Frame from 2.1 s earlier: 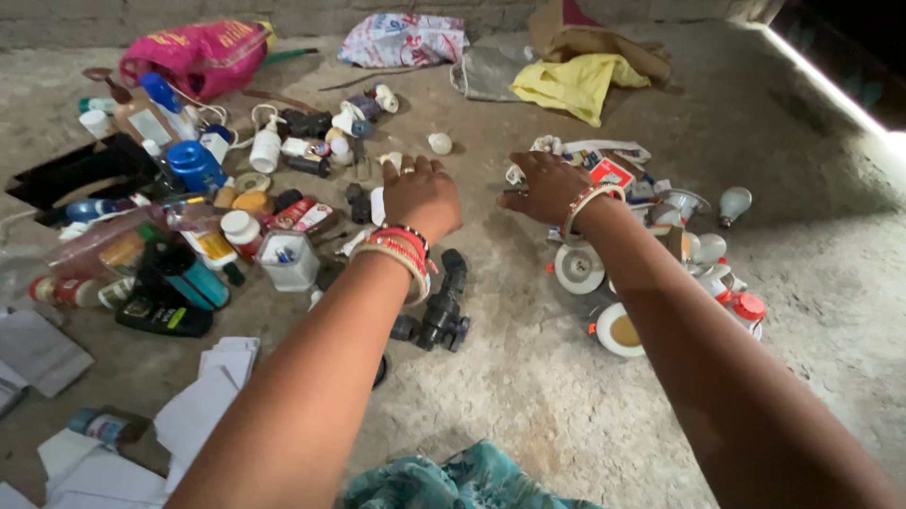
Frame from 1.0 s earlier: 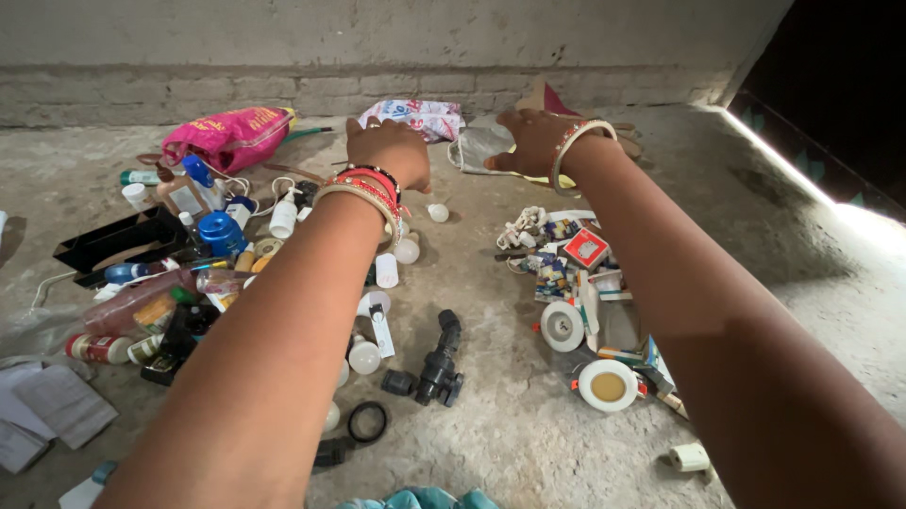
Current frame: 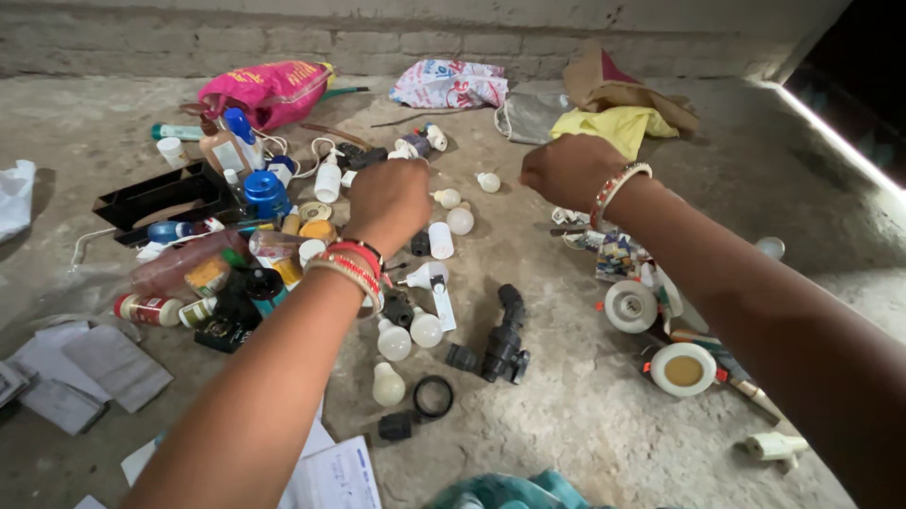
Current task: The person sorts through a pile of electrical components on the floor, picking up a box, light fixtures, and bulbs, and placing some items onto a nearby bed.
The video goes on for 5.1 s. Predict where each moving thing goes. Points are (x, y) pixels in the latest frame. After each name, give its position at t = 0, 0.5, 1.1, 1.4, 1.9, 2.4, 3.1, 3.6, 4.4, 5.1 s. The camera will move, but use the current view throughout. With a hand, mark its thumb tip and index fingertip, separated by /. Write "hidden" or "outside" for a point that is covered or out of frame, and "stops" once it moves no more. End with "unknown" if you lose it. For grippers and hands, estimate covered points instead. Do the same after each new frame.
colourful cardboard box: (672, 304) (672, 304) (672, 304) (672, 304) (672, 304) (672, 304) (747, 302) (736, 297) (742, 288) (798, 245)
left hand: (415, 191)/(416, 189) (448, 240)/(446, 232) (508, 230)/(504, 219) (611, 218)/(611, 209) (716, 272)/(711, 263) (683, 320)/(680, 320) (651, 289)/(631, 304) (672, 331)/(645, 312) (685, 344)/(665, 337) (724, 307)/(704, 286)
right hand: (526, 180)/(534, 178) (549, 234)/(551, 234) (632, 227)/(634, 218) (733, 247)/(727, 240) (767, 306)/(762, 297) (750, 363)/(744, 357) (697, 359)/(715, 339) (693, 344)/(696, 345) (687, 338)/(717, 345) (727, 305)/(734, 323)

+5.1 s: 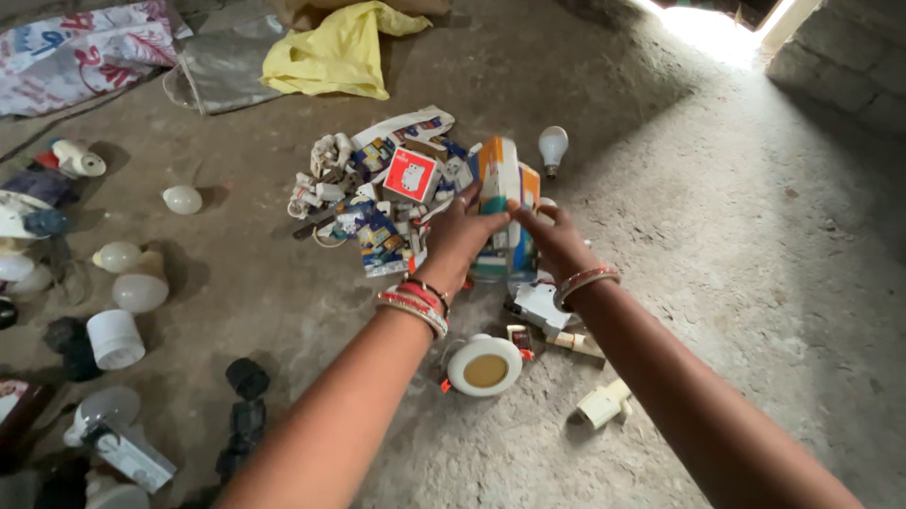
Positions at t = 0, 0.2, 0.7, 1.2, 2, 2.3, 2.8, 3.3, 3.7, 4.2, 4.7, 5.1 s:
colourful cardboard box: (501, 209) (504, 152) (567, 88) outside hidden hidden hidden hidden hidden hidden hidden hidden
left hand: (509, 214)/(483, 184) (517, 161)/(481, 131) (582, 112)/(543, 55) outside unknown
right hand: (513, 204)/(534, 209) (522, 151)/(516, 161) (589, 86)/(565, 113) unknown

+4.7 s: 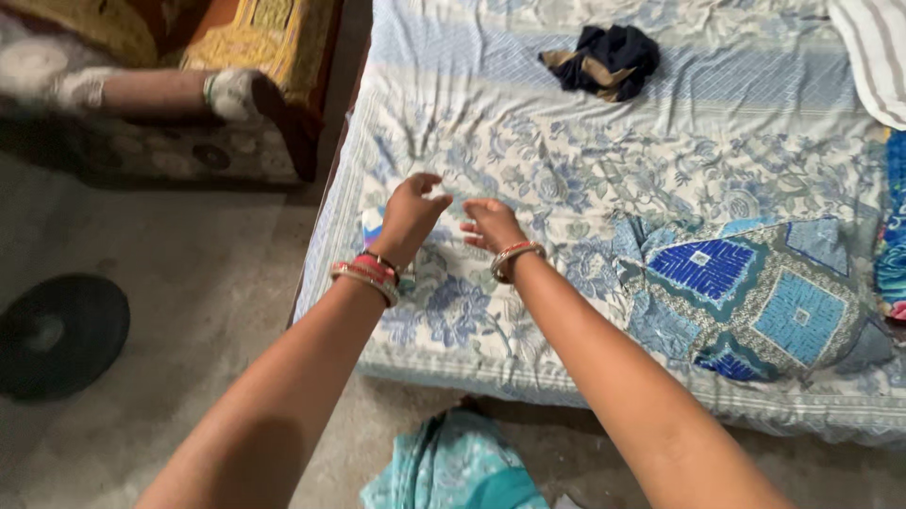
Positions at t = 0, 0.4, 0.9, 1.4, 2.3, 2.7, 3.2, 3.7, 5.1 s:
left hand: (449, 196)/(437, 179) (406, 235)/(392, 217) (147, 481)/(132, 467) outside outside outside outside outside outside
right hand: (465, 202)/(463, 203) (450, 218)/(448, 220) (207, 364)/(204, 362) outside outside outside outside outside outside

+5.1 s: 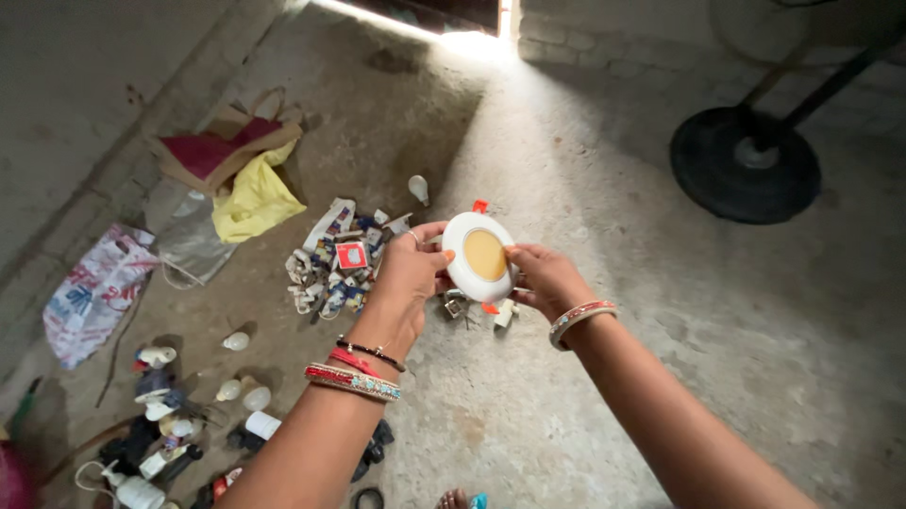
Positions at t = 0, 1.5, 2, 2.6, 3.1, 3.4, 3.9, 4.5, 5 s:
white downlight with yellow centre: (480, 256) outside outside outside outside outside outside stops
left hand: (450, 251)/(456, 227) outside outside outside outside outside outside outside outside/(634, 495)
right hand: (512, 249)/(502, 252) outside unknown

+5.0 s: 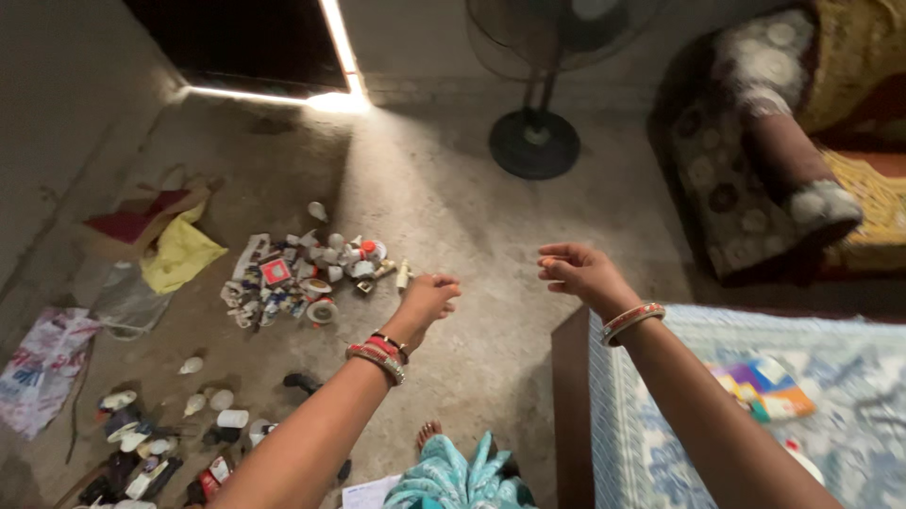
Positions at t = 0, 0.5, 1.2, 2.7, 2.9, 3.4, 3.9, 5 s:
white downlight with silver centre: (321, 311) (321, 311) (321, 311) (321, 311) (321, 311) (346, 279) (356, 279) (329, 229)
left hand: (456, 291)/(458, 286) (347, 274)/(352, 270) (302, 259)/(307, 258) (317, 266)/(318, 267) (325, 266)/(323, 267) (338, 275)/(331, 278) (352, 271)/(347, 275) (318, 233)/(316, 230)
right hand: (549, 260)/(541, 251) (445, 240)/(441, 236) (389, 208)/(385, 209) (373, 245)/(372, 249) (364, 253)/(365, 257) (364, 272)/(366, 269) (364, 284)/(367, 279) (337, 221)/(341, 217)

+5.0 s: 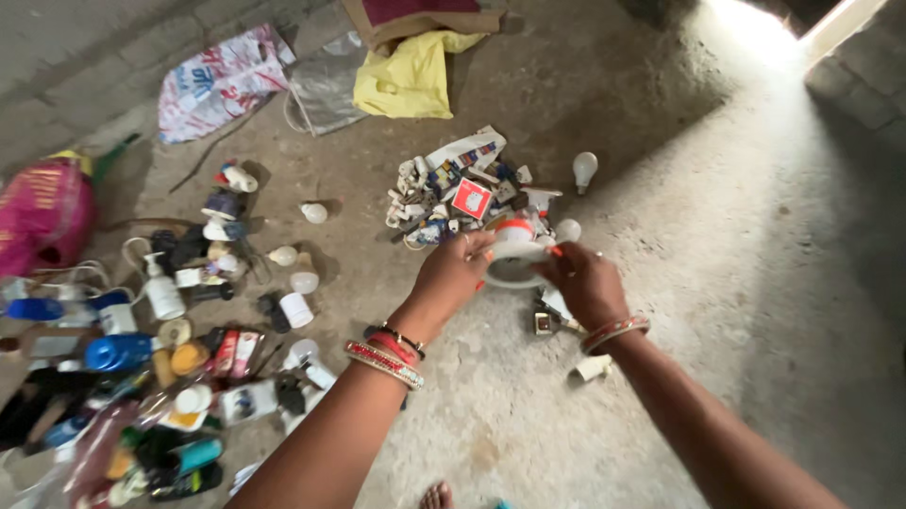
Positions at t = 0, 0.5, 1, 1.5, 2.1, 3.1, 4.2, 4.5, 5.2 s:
left hand: (492, 257)/(494, 244) (522, 380)/(523, 329) unknown
right hand: (538, 266)/(553, 260) (681, 427)/(708, 384) unknown

